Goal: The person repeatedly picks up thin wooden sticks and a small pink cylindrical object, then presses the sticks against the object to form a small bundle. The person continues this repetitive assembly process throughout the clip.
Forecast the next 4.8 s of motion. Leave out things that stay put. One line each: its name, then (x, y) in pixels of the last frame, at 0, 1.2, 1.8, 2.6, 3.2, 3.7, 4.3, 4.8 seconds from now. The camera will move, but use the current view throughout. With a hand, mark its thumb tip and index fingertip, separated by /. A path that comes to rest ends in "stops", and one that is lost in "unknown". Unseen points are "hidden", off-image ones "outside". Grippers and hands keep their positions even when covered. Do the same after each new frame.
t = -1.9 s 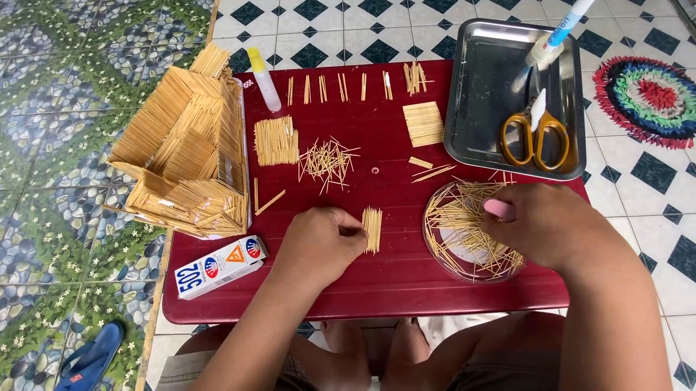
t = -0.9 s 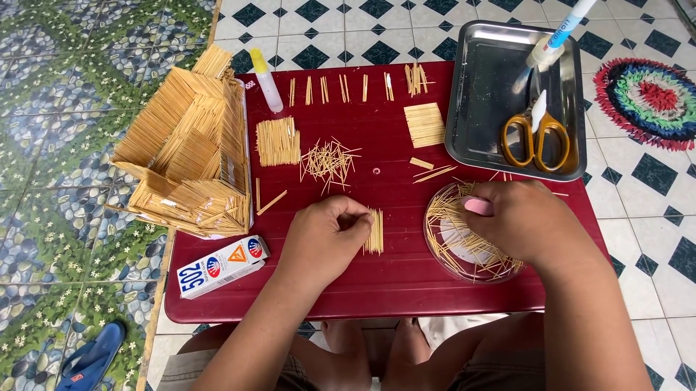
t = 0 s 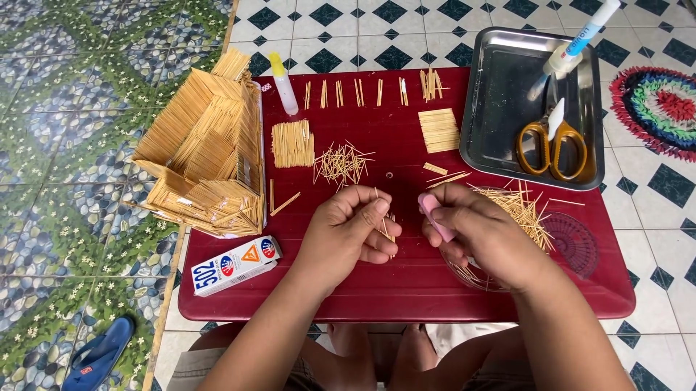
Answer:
pink nail clipper: (435, 214) (442, 207) (427, 221) (437, 212) (426, 202) (418, 198) (431, 202) (411, 221)
thin wooden toothpick: (383, 215) (392, 209) (401, 219) (397, 217) (404, 217) (402, 219) (400, 220) (406, 212)
left hand: (384, 201)/(389, 203) (393, 214)/(401, 215) (404, 223)/(412, 224) (397, 220)/(402, 222) (404, 230)/(404, 228) (397, 229)/(404, 234) (394, 224)/(396, 224) (407, 229)/(406, 227)
right hand: (435, 213)/(418, 211) (408, 253)/(410, 187) (396, 257)/(398, 193) (419, 242)/(416, 188) (431, 207)/(429, 217) (417, 216)/(419, 226) (426, 206)/(423, 208) (412, 220)/(414, 231)

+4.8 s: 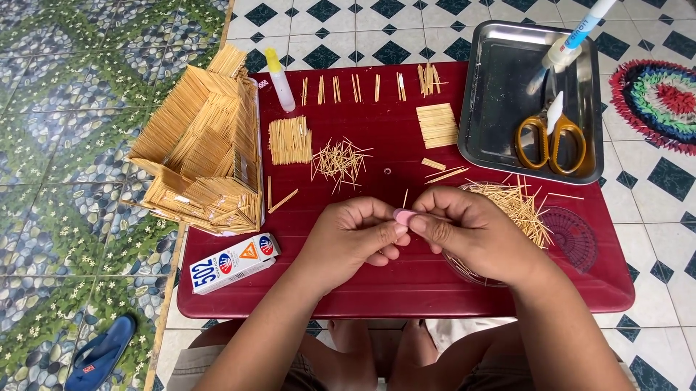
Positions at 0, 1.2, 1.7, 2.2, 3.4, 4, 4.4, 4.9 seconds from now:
pink nail clipper: (409, 218) (425, 198) (428, 212) (420, 219) (418, 220) (522, 166) (532, 166) (480, 215)
left hand: (404, 226)/(404, 224) (392, 228)/(401, 233) (394, 223)/(404, 228) (405, 219)/(408, 226) (405, 217)/(405, 225) (439, 175)/(437, 178) (448, 169)/(441, 162) (355, 184)/(359, 185)
right hand: (409, 217)/(412, 227) (424, 210)/(422, 212) (400, 266)/(405, 191) (405, 262)/(400, 196) (404, 257)/(399, 195) (500, 172)/(511, 140) (511, 172)/(515, 146) (462, 237)/(475, 204)

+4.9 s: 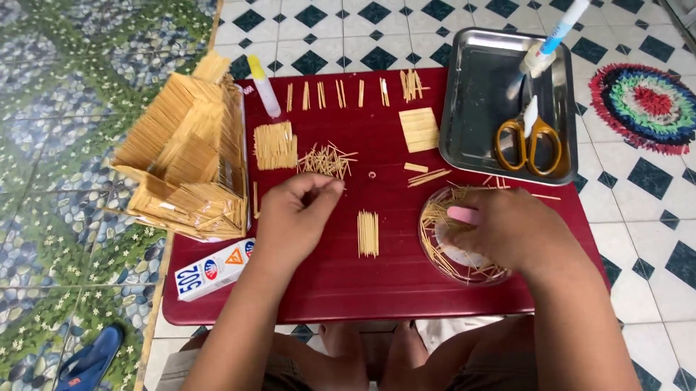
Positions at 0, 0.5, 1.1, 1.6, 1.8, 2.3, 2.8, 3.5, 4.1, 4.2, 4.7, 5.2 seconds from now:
pink nail clipper: (463, 214) (471, 207) (423, 204) (402, 214) (409, 202) (417, 203) (406, 201) (401, 222) (407, 206) (420, 194) (399, 223) (422, 192)
thin wooden toothpick: hidden hidden (389, 204) (389, 203) (388, 215) (387, 211) (385, 215) (363, 206) (388, 220) (388, 215) stops
left hand: (340, 186)/(344, 186) (355, 199)/(365, 197) (399, 232)/(394, 210) (385, 229)/(388, 220) (385, 230)/(388, 224) (382, 231)/(387, 226) (380, 228)/(387, 228) (371, 206)/(374, 207) (384, 237)/(393, 233) (383, 237)/(393, 233) (383, 240)/(390, 233) (385, 236)/(387, 229)
right hand: (446, 236)/(458, 203) (458, 225)/(460, 216) (414, 218)/(407, 218) (392, 222)/(389, 229) (402, 211)/(401, 221) (408, 216)/(408, 227) (398, 212)/(396, 220) (394, 230)/(379, 231) (401, 213)/(396, 225) (415, 206)/(408, 216) (394, 229)/(394, 240) (417, 202)/(411, 192)

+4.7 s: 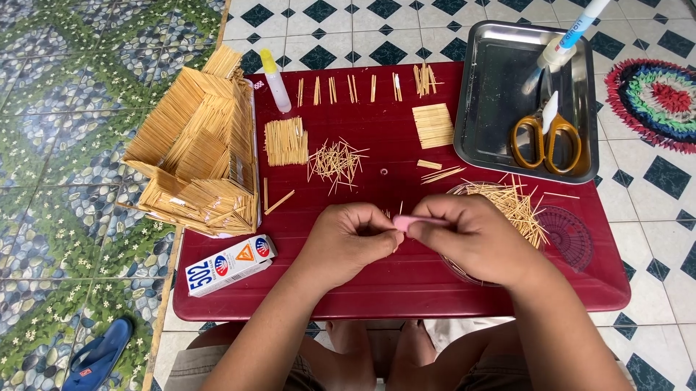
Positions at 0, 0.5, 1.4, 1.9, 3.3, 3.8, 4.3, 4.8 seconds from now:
pink nail clipper: (413, 223) (437, 192) (422, 221) (419, 222) (432, 213) (485, 203) (484, 213) (435, 218)
thin wooden toothpick: (400, 213) (395, 216) (396, 221) (396, 222) (372, 183) hidden hidden hidden
left hand: (396, 240)/(403, 233) (398, 236)/(400, 229) (404, 225)/(403, 228) (405, 224)/(404, 228) (365, 199)/(367, 192) (350, 193)/(356, 184) (362, 196)/(370, 188) (404, 221)/(406, 215)
right hand: (407, 229)/(408, 240) (431, 202)/(425, 192) (401, 262)/(392, 198) (399, 263)/(392, 197) (416, 222)/(409, 206) (479, 223)/(482, 220) (476, 217)/(482, 225) (414, 240)/(409, 238)

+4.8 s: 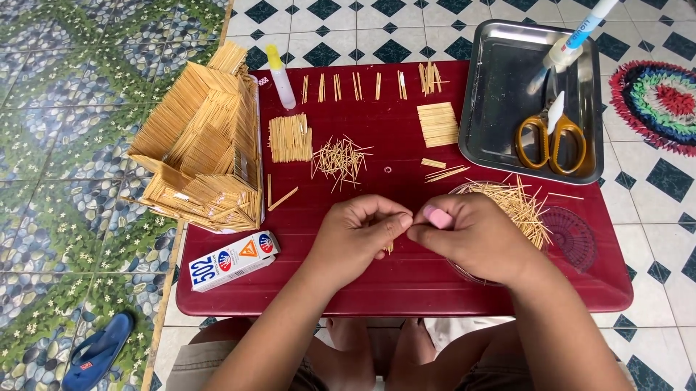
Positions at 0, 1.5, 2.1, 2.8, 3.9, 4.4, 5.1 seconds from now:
pink nail clipper: (438, 217) (477, 211) (453, 193) (517, 168) (488, 208) (496, 202) (448, 209)
left hand: (408, 220)/(409, 214) (373, 198)/(380, 188) (415, 224)/(417, 217) (348, 191)/(345, 195) (375, 199)/(381, 196) (379, 201)/(385, 200) (405, 211)/(407, 208)
right hand: (417, 239)/(412, 237) (472, 219)/(476, 225) (419, 205)/(420, 202) (478, 173)/(474, 173) (477, 220)/(478, 217) (472, 224)/(474, 223) (413, 225)/(416, 221)

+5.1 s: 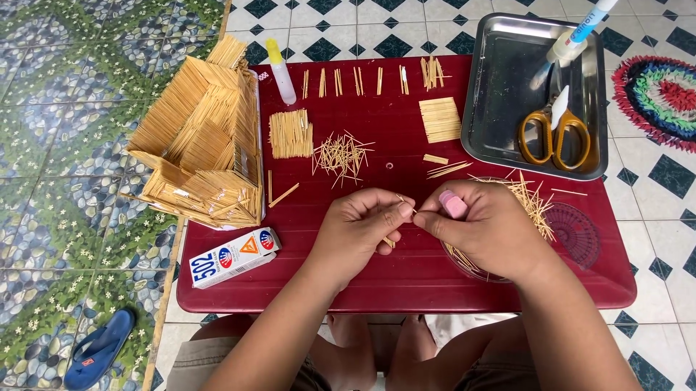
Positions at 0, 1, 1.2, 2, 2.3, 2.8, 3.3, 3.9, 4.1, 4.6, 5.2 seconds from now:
pink nail clipper: (452, 204) (462, 189) (466, 188) (475, 185) (485, 183) (496, 213) (497, 211) (470, 199) (459, 206) (517, 180) (522, 172)
thin wooden toothpick: hidden hidden hidden hidden hidden hidden hidden (428, 195) (415, 203) (478, 170) (486, 157)
thin wooden toothpick: hidden hidden hidden hidden hidden hidden hidden (415, 193) (404, 199) (395, 193) (390, 193)
left hand: (408, 206)/(410, 203) (343, 155)/(344, 155) (335, 156)/(339, 159) (338, 158)/(340, 154) (324, 159)/(326, 150) (362, 184)/(375, 178) (365, 184)/(377, 180) (408, 208)/(408, 195) (403, 202)/(405, 196) (374, 186)/(380, 185) (385, 201)/(384, 190)
right hand: (417, 220)/(419, 216) (429, 195)/(428, 200) (434, 195)/(431, 198) (443, 192)/(439, 192) (454, 190)/(449, 188) (484, 228)/(495, 224) (488, 221)/(492, 224) (437, 215)/(434, 210) (425, 222)/(422, 215) (484, 188)/(485, 197) (486, 173)/(483, 182)

